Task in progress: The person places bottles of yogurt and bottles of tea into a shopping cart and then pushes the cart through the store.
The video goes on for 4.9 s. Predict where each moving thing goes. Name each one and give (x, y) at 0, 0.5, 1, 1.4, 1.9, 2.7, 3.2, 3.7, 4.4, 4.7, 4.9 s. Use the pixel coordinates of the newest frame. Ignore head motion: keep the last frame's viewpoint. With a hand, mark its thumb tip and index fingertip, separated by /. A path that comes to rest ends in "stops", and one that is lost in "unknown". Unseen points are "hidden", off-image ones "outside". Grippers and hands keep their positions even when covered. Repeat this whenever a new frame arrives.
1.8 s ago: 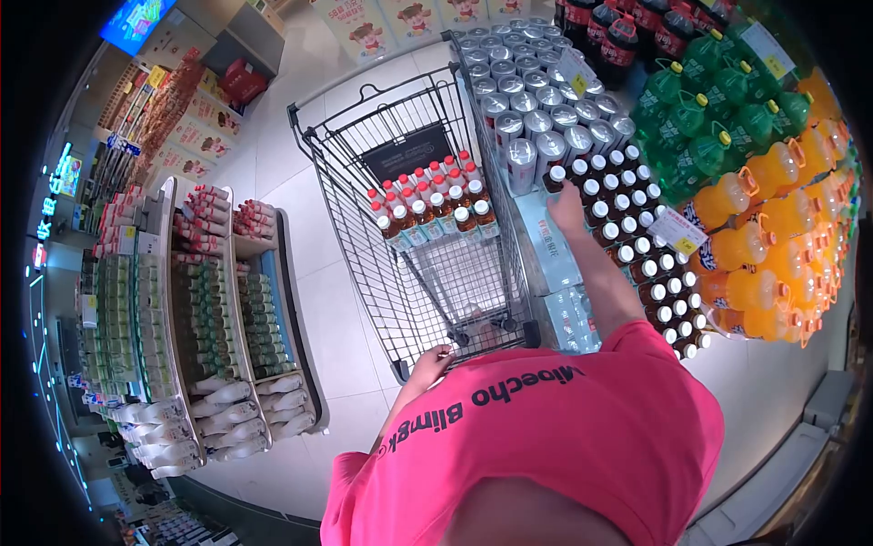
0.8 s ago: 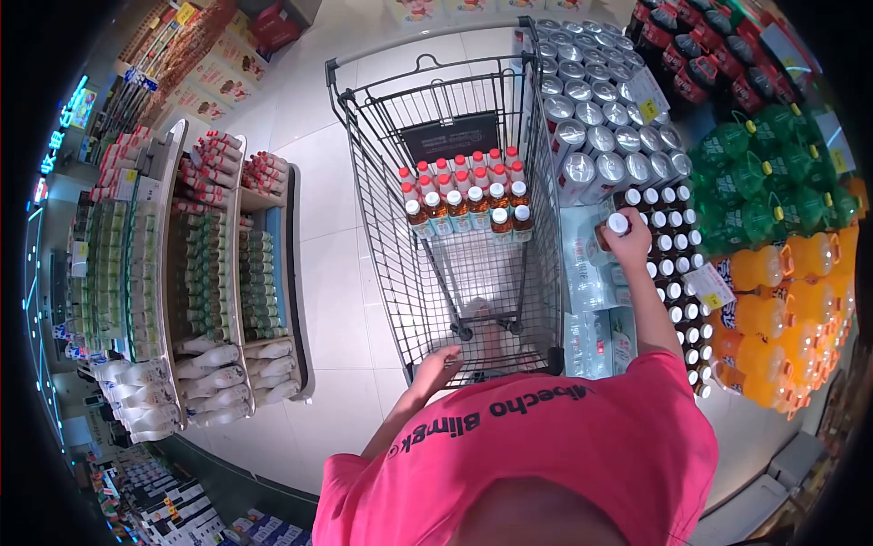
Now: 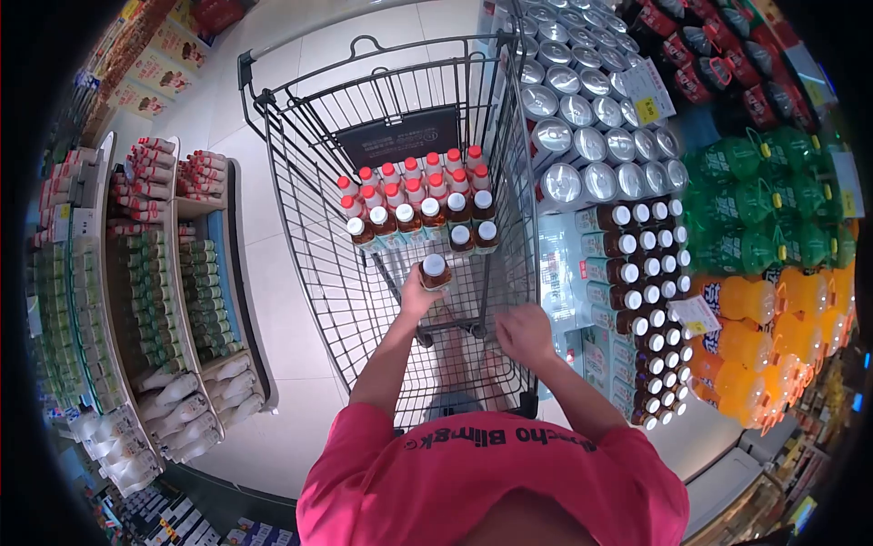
white-capped tea bottle: (434, 273) (432, 246) stops
white-capped tea bottle: (618, 300) (618, 300) (618, 300) (618, 300) (618, 300) (625, 302) (632, 375) (464, 390) (379, 264) (384, 255) (384, 255)
white-capped tea bottle: (623, 324) (623, 324) (623, 324) (623, 324) (625, 321) (627, 318) (636, 378) (509, 373) (409, 256) (407, 251) (410, 247)
left hand: (446, 291)/(428, 266) (442, 260)/(428, 236) (452, 256)/(428, 244) (454, 275)/(429, 256) (448, 407)/(443, 389) (424, 469)/(417, 456) (447, 446)/(444, 430) (462, 370)/(416, 323) (402, 268)/(385, 264) stops
right hand: (501, 327)/(501, 319) (501, 330)/(501, 323) (504, 328)/(503, 322) (506, 331)/(506, 325) (634, 321)/(662, 310) (619, 301)/(637, 297) (630, 380)/(650, 358) (491, 396)/(486, 358) (389, 270)/(379, 252) (398, 259)/(386, 236) (413, 255)/(405, 235)

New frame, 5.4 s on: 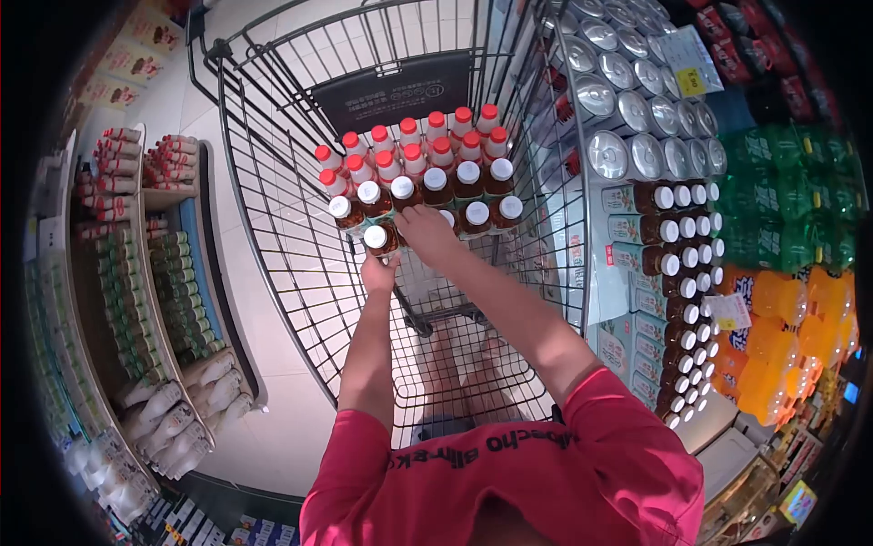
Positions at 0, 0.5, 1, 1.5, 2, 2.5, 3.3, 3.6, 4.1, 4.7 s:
white-capped tea bottle: (652, 261) (652, 261) (652, 266) (609, 448) (323, 267) (347, 256) (345, 268) stops
left hand: (401, 256)/(379, 247) (396, 255)/(376, 243) (469, 375)/(456, 348) (372, 415)/(346, 398) (363, 417)/(352, 405) (363, 419)/(359, 410) (356, 418)/(353, 413) (357, 413)/(351, 405) (371, 414)/(349, 399) (270, 478)/(260, 477)
right hand: (412, 237)/(402, 220) (574, 357)/(580, 338) (648, 269)/(668, 260) (620, 462)/(660, 448) (325, 273)/(315, 254) (351, 258)/(339, 245) (377, 310)/(366, 288) outside unknown

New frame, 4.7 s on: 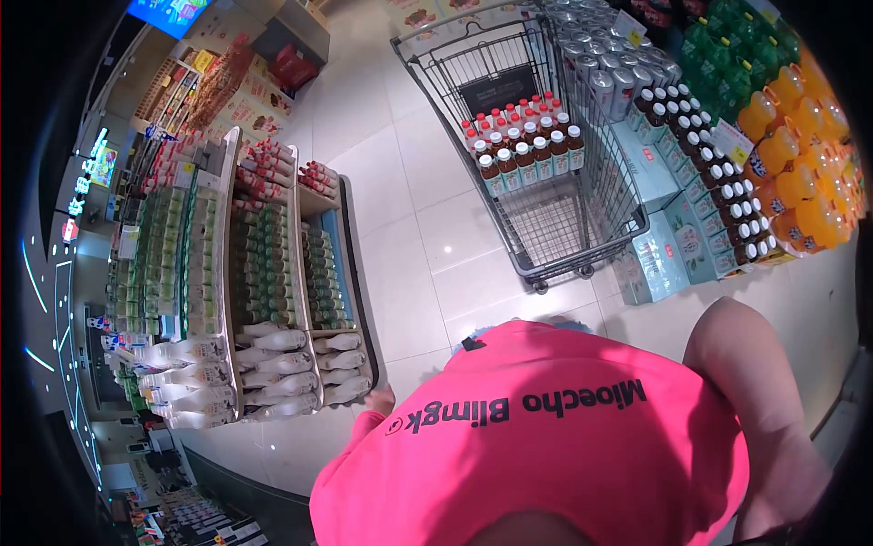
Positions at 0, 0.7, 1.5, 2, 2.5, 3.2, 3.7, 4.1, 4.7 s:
metal shopping cart: (529, 164) (529, 164) (529, 164) (529, 164) (542, 138) (529, 153) (511, 186) (516, 214) (519, 262)
left hand: (392, 382)/(377, 389) (424, 327)/(416, 327) (385, 255)/(386, 249) (378, 144)/(380, 152) (433, 23)/(434, 39) (423, 28)/(424, 40) (417, 55)/(426, 52) (419, 79)/(435, 62) (457, 130)/(466, 124)

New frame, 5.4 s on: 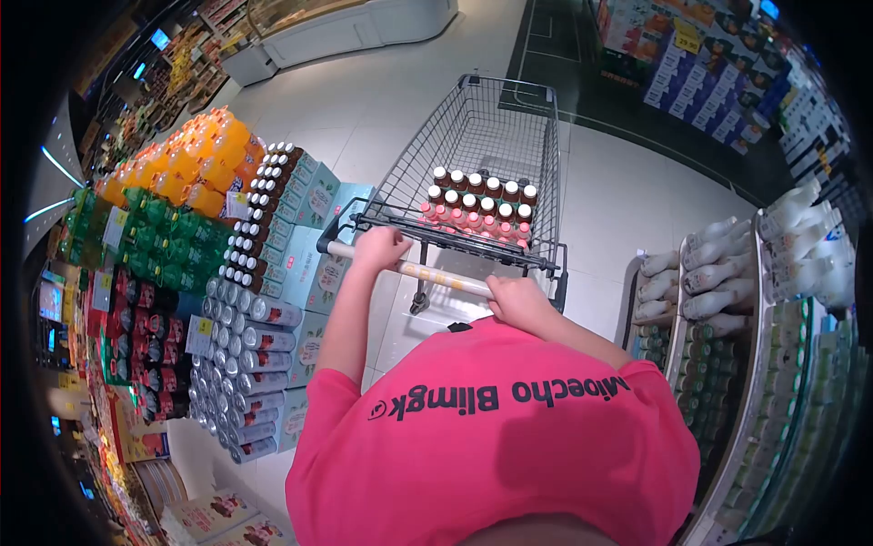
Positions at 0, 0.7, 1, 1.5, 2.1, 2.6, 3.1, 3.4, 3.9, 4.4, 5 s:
metal shopping cart: (475, 191) (483, 171) (481, 163) (486, 146) (467, 117) (453, 96) (434, 83) (417, 77) (389, 75) (364, 73) (336, 72)
left hand: (411, 243)/(398, 245) (411, 210)/(393, 231) (419, 210)/(407, 216) (442, 184)/(416, 201) (454, 145)/(432, 168) (435, 97)/(436, 125) (415, 91)/(405, 111) (410, 78)/(402, 97) (389, 74)/(384, 84) (364, 63)/(361, 73) (335, 58)/(333, 69)
right hand: (494, 302)/(497, 289) (515, 264)/(520, 257) (512, 257)/(521, 247) (537, 214)/(541, 208) (542, 163)/(547, 159) (534, 115)/(536, 114) (510, 84)/(513, 83) (494, 66)/(496, 66) (462, 47)/(462, 47) (427, 37)/(429, 37) (388, 29)/(390, 29)

